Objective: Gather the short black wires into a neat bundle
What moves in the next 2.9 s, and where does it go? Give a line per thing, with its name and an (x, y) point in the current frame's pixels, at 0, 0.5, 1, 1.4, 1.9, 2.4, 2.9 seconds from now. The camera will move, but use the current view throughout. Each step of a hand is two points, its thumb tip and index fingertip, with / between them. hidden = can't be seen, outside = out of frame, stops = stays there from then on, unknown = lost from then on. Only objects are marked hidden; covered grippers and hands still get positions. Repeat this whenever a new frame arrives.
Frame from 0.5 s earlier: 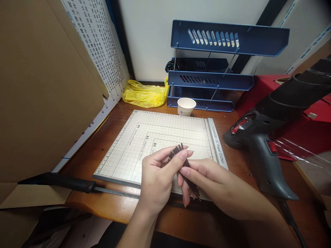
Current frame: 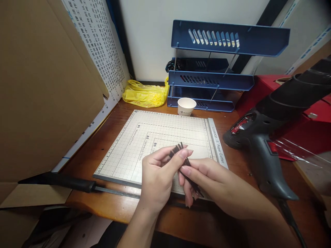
bundle of short black wires: (186, 168) (188, 171) (185, 163) (178, 156) (189, 95) hidden hidden
left hand: (188, 149)/(189, 150) (186, 152)/(181, 154) (184, 151)/(179, 140) (181, 144)/(177, 143) (175, 152)/(178, 155) (175, 153)/(179, 157) (176, 154)/(179, 158)
right hand: (180, 166)/(186, 195) (180, 171)/(189, 196) (179, 163)/(189, 191) (180, 160)/(185, 179) (194, 98)/(195, 100) (180, 100)/(185, 95) (178, 102)/(183, 100)

